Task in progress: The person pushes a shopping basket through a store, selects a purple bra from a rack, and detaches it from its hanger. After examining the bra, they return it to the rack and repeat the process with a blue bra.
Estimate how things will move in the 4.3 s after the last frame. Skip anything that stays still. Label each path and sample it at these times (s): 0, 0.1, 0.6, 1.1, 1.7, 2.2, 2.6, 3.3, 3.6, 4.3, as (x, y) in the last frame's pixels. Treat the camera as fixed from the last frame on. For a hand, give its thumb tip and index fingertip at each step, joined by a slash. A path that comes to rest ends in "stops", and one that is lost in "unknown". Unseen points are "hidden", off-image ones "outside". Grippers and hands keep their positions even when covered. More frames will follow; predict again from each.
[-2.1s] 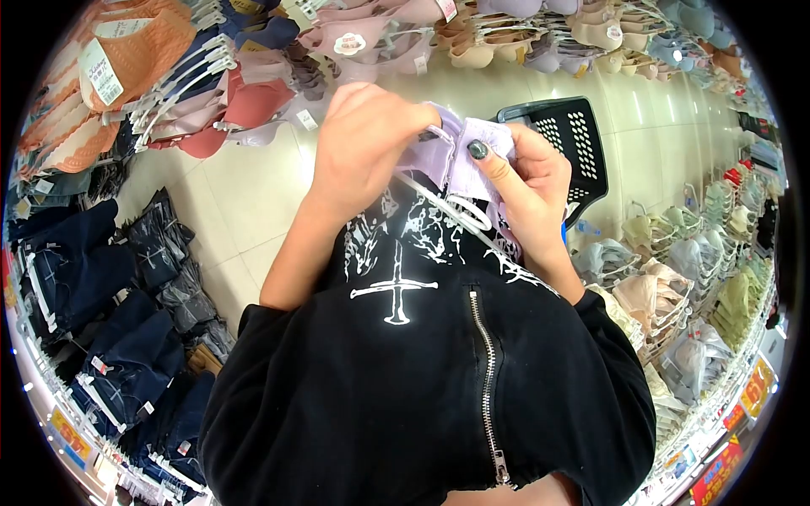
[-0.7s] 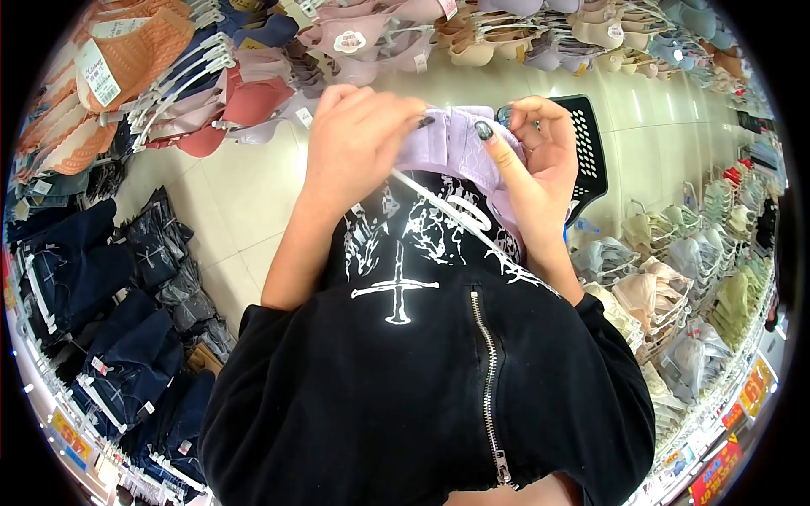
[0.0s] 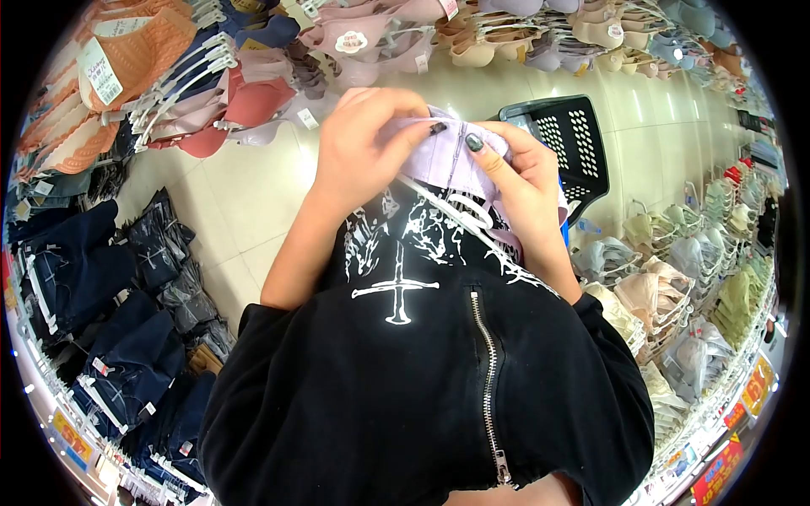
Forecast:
purple bra on white hanger: (451, 162) (452, 161) (438, 152) (435, 154) (428, 155) (410, 151) (493, 109) (445, 71) (462, 112) (495, 92)
left hand: (425, 128)/(419, 112) (422, 125)/(414, 112) (384, 105)/(378, 84) (384, 129)/(373, 119) (396, 90)/(392, 116) (363, 82)/(368, 96) (403, 115)/(410, 125) (357, 91)/(366, 73) (369, 94)/(368, 75) (513, 179)/(526, 137)
right hand: (475, 149)/(464, 133) (477, 148)/(468, 131) (478, 140)/(470, 128) (487, 146)/(478, 134) (454, 146)/(439, 131) (446, 138)/(429, 123) (570, 73)/(537, 52) (510, 91)/(508, 57) (524, 98)/(500, 76) (597, 122)/(569, 62)

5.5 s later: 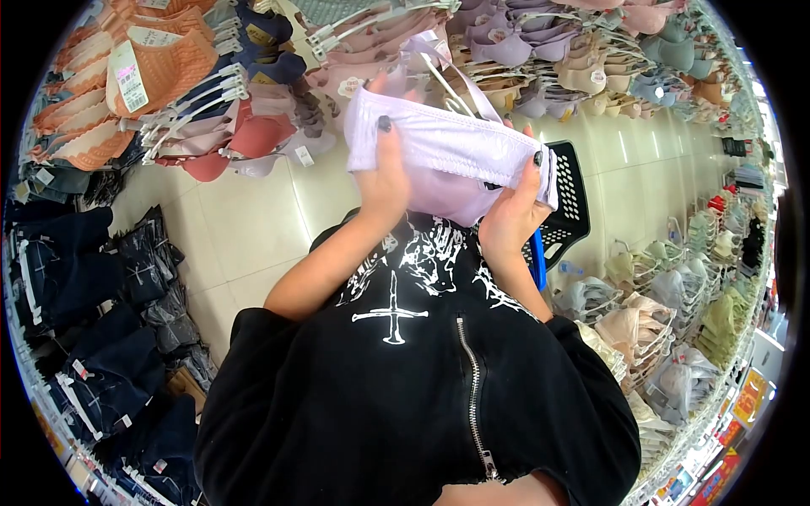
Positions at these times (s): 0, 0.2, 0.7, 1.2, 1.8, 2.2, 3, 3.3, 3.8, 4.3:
purple bra on white hanger: (445, 154) (444, 149) (438, 149) (429, 149) (420, 147) (423, 144) (433, 126) (432, 120) (397, 137) (428, 130)
left hand: (390, 124)/(380, 87) (360, 114)/(358, 77) (349, 112)/(337, 76) (351, 118)/(331, 80) (355, 120)/(329, 81) (387, 129)/(350, 79) (429, 153)/(424, 130) (355, 113)/(363, 105) (422, 134)/(400, 77) (373, 117)/(360, 88)
right hand: (532, 158)/(524, 129) (541, 152)/(531, 127) (549, 155)/(540, 135) (542, 155)/(534, 130) (526, 152)/(520, 123) (523, 152)/(518, 125) (540, 124)/(514, 84) (589, 150)/(566, 105) (528, 141)/(491, 115) (560, 148)/(551, 134)

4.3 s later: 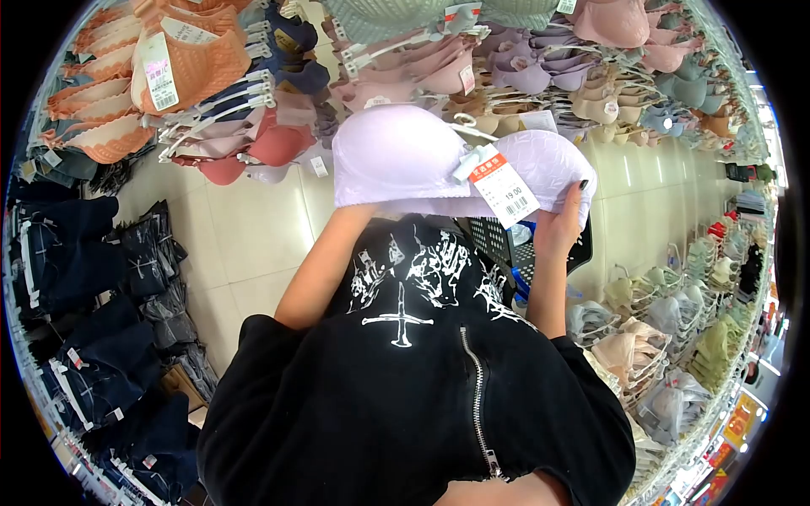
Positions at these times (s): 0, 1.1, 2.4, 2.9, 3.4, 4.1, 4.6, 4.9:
purple bra on white hanger: (458, 162) (447, 170) (394, 173) (391, 181) (388, 212) (406, 190) (389, 170) (381, 172)
left hand: (409, 145)/(398, 115) (367, 127)/(359, 102) (321, 120)/(401, 77) (346, 122)/(403, 86) (453, 166)/(475, 141) (461, 173)/(466, 141) (363, 115)/(434, 115) (333, 121)/(413, 111)
right hand: (577, 186)/(568, 171) (573, 213)/(566, 187) (496, 226)/(490, 210) (425, 259)/(414, 203) (410, 265)/(406, 209) (478, 199)/(454, 159) (433, 219)/(416, 177) (467, 195)/(456, 175)

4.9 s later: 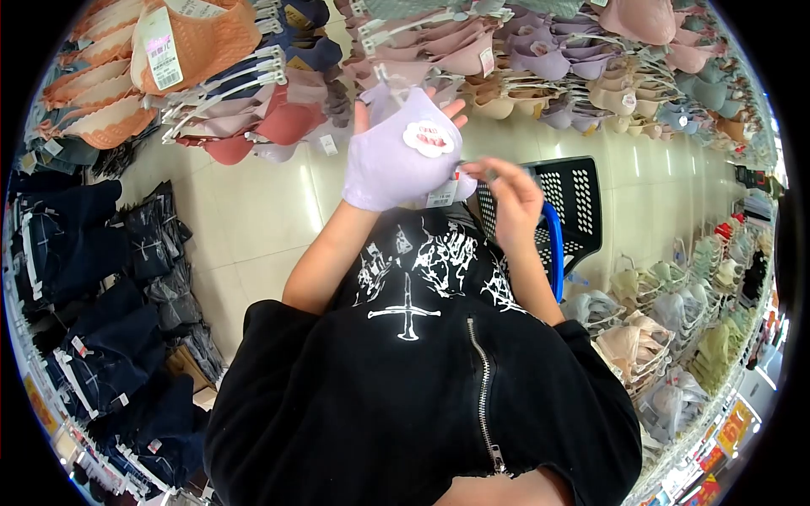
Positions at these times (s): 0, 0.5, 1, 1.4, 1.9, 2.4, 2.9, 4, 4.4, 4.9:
purple bra on white hanger: (402, 154) (440, 209) (465, 161) (504, 159) (544, 109) (554, 67) (540, 67) (557, 75) stops
black shopping basket with blue handle: (552, 220) (552, 220) (552, 220) (552, 220) (552, 220) (552, 220) (552, 220) (575, 204) (581, 205) (622, 202)
left hand: (352, 99)/(436, 92) (415, 129)/(522, 186) (437, 112)/(479, 110) (451, 164)/(456, 166) (417, 132)/(435, 144) (420, 133)/(440, 145) (445, 138)/(465, 146) (444, 154)/(450, 163) (517, 165)/(517, 175) (580, 163)/(578, 171)
right hand: (492, 183)/(481, 161) (475, 171)/(468, 153) (591, 173)/(593, 169) (624, 175)/(624, 167) (625, 112)/(629, 104) (624, 74)/(628, 65) (613, 62)/(615, 49) (560, 214)/(583, 193) (565, 230)/(581, 217) (611, 217)/(618, 211)

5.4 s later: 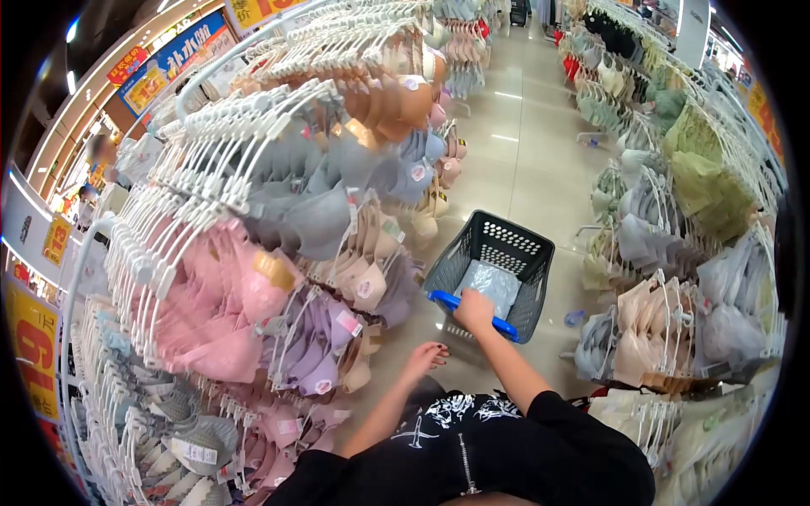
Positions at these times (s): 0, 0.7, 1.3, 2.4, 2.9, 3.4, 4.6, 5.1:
light blue bra on white hanger: (415, 175) (415, 175) (415, 175) (432, 163) (479, 157) (478, 167) (479, 175) (485, 173)
black shopping basket with blue handle: (491, 273) (512, 183) (519, 140) (520, 127) stops
left hand: (438, 346)/(444, 347) (435, 194)/(439, 193) (419, 143)/(417, 145) (440, 133)/(440, 132) (464, 115)/(460, 109) (464, 122)/(457, 112) (457, 139)/(445, 137) (471, 131)/(469, 132)
right hand: (463, 307)/(466, 300) (514, 199)/(513, 195) (532, 149)/(529, 146) (557, 141)/(546, 138) (513, 135)/(505, 132) (509, 127)/(493, 138) stops

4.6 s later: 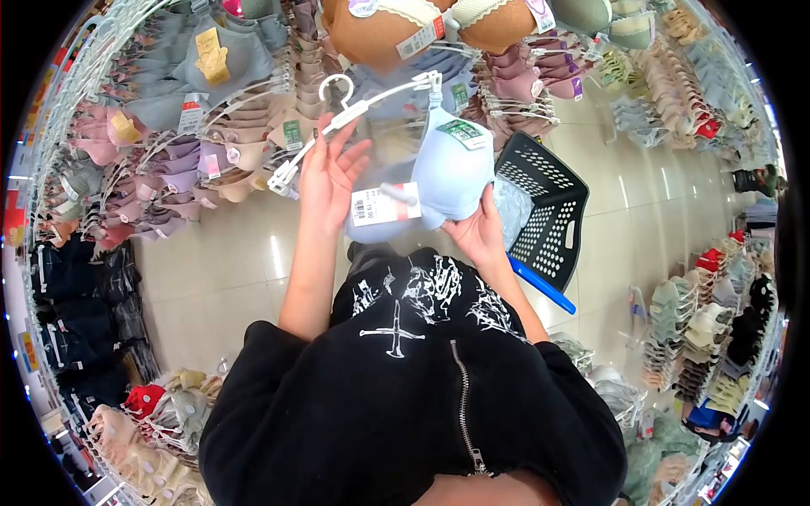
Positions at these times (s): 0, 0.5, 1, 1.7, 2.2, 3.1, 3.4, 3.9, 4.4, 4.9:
light blue bra on white hanger: (424, 183) (437, 191) (448, 189) (461, 185) (459, 196) (461, 194) (479, 185) (442, 181) (422, 176) (406, 184)
left hand: (318, 137)/(330, 117) (378, 143)/(393, 140) (402, 201)/(405, 163) (444, 211)/(435, 198) (425, 186)/(424, 175) (374, 167)/(374, 163) (407, 188)/(428, 211) (374, 172)/(392, 163) (380, 193)/(380, 167) (363, 196)/(363, 168)
right hand: (490, 184)/(456, 172) (469, 188)/(456, 172) (480, 180)/(461, 168) (458, 202)/(465, 176) (472, 201)/(480, 173) (497, 195)/(492, 175) (502, 192)/(495, 175) (472, 208)/(472, 195) (449, 212)/(442, 195) (437, 227)/(433, 224)

